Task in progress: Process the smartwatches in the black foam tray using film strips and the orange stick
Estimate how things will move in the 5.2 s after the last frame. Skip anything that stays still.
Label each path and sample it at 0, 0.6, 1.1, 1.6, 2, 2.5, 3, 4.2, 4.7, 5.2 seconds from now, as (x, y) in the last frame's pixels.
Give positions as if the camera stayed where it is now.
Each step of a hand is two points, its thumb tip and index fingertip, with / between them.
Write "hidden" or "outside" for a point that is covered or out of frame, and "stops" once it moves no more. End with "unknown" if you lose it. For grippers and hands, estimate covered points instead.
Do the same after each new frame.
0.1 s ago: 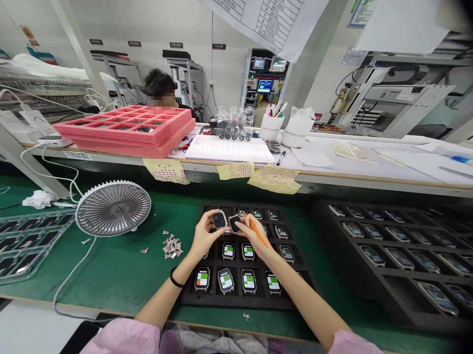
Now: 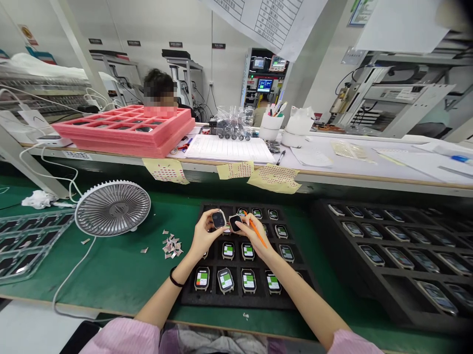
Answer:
orange stick: (257, 233) (238, 214) (247, 208) (264, 209) (262, 207) (262, 208) (259, 212) (258, 214) (260, 229) (259, 230)
square silver smartwatch: (220, 220) (212, 208) stops
square silver smartwatch: (236, 223) (228, 209) stops
square silver smartwatch: (242, 212) (242, 212) (242, 212) (242, 212) (242, 212) (243, 211) (244, 212) (222, 220) (222, 226) (222, 225)
square silver smartwatch: (258, 213) (258, 213) (258, 213) (258, 213) (258, 213) (257, 213) (257, 212) (243, 217) (239, 225) (237, 223)
left hand: (227, 228)/(219, 212) (214, 214)/(215, 197) (216, 213)/(216, 209) (233, 209)/(233, 211) (247, 212)/(243, 208) (244, 213)/(246, 207) (242, 218)/(247, 210) (225, 223)/(223, 213) (224, 222)/(225, 217) (224, 223)/(225, 217)
right hand: (239, 222)/(249, 225) (227, 208)/(236, 210) (240, 203)/(246, 206) (261, 209)/(260, 210) (254, 205)/(255, 204) (254, 207)/(253, 207) (251, 205)/(251, 204) (244, 217)/(244, 210) (241, 220)/(240, 217) (241, 223)/(239, 216)

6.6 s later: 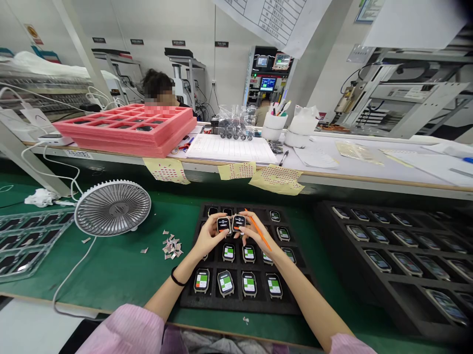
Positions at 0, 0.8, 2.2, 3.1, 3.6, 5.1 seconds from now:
orange stick: (260, 234) (281, 224) (259, 230) (266, 233) (264, 232) (260, 230)
square silver smartwatch: (239, 223) (258, 212) (241, 224) (244, 228) (243, 226) (239, 225)
right hand: (240, 227)/(240, 215) (263, 212)/(261, 204) (241, 229)/(241, 215) (245, 222)/(243, 217) (245, 223)/(243, 216) (243, 226)/(241, 216)

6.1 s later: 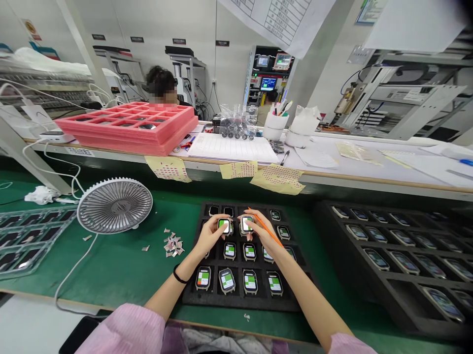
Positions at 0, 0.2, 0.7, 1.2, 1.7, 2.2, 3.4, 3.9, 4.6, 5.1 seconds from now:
orange stick: (265, 229) (266, 230) (267, 229) (268, 229) (265, 227) (265, 229) (255, 232) (251, 238) (261, 234) (259, 237)
square silver smartwatch: (224, 226) (224, 223) (220, 223) (221, 229) (226, 221) (225, 223) (233, 230) (229, 233) stops
square silver smartwatch: (247, 224) (246, 223) (249, 222) (245, 222) (244, 220) (247, 220) (240, 233) (236, 229) (238, 234) (238, 233)
left hand: (229, 224)/(229, 217) (230, 227)/(228, 214) (228, 223)/(225, 213) (224, 219)/(227, 221) (226, 224)/(228, 210) (225, 222)/(227, 210) (237, 239)/(237, 221) (230, 237)/(234, 225) (231, 241)/(239, 226) (230, 241)/(239, 226)
right hand: (246, 221)/(244, 213) (244, 226)/(244, 212) (245, 222)/(246, 213) (249, 218)/(245, 211) (248, 220)/(245, 210) (244, 224)/(245, 210) (238, 226)/(232, 218) (233, 234)/(231, 215) (238, 235)/(231, 227) (236, 237)/(229, 226)

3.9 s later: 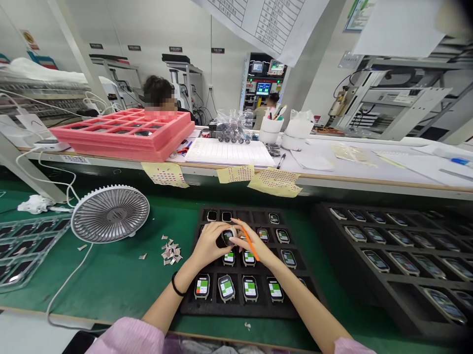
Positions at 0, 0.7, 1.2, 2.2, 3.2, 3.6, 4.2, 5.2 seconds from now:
orange stick: (250, 243) (260, 239) (258, 242) (274, 241) (271, 241) (270, 242) (253, 235) (256, 232)
left hand: (229, 243)/(233, 230) (230, 247)/(238, 231) (229, 246)/(238, 231) (229, 244)/(234, 225) (229, 245)/(235, 227) (230, 244)/(234, 227) (235, 241)/(232, 225) (231, 235)/(228, 221)
right hand: (232, 239)/(229, 220) (237, 241)/(229, 233) (234, 243)/(227, 232) (258, 223)/(249, 240) (254, 225)/(245, 241) (253, 226)/(245, 241) (235, 233)/(246, 232) (242, 227)/(250, 229)

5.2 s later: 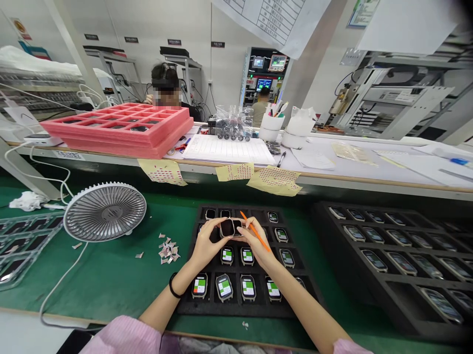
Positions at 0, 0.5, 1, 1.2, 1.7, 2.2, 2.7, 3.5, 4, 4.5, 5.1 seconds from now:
orange stick: (255, 231) (256, 231) (264, 218) (266, 214) (286, 207) (278, 216) (276, 215) (278, 216) (281, 209) (255, 218) (257, 226)
square silver smartwatch: (227, 228) (223, 225) (236, 219) (243, 212) stops
square silver smartwatch: (237, 227) (237, 226) (254, 217) (259, 215) stops
square silver smartwatch: (272, 216) (272, 216) (272, 216) (272, 216) (272, 216) (273, 215) (272, 216) (273, 216) (266, 212) (245, 217) (242, 226)
square silver smartwatch: (202, 231) (202, 231) (202, 231) (202, 231) hidden hidden hidden (207, 232) (208, 228) (218, 225) (219, 232)
left hand: (229, 234)/(227, 220) (226, 231)/(223, 217) (238, 227)/(240, 214) (247, 221)/(248, 210) (214, 217)/(213, 217) (203, 225)/(200, 226) unknown

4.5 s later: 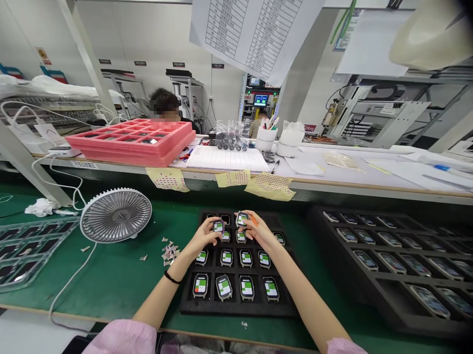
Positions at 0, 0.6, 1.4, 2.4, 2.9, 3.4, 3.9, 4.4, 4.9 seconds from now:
orange stick: (253, 220) (254, 227) stops
square silver smartwatch: (242, 218) (240, 227) (237, 226) (239, 226) (238, 225) (237, 225) (240, 227) (241, 229) (239, 226)
right hand: (242, 219)/(242, 214) (241, 222)/(239, 220) (239, 226)/(237, 221) (242, 224)/(239, 220) (239, 228)/(238, 220) (237, 231)/(237, 220) (240, 226)/(239, 221) (243, 223)/(239, 223) (237, 229)/(238, 221)

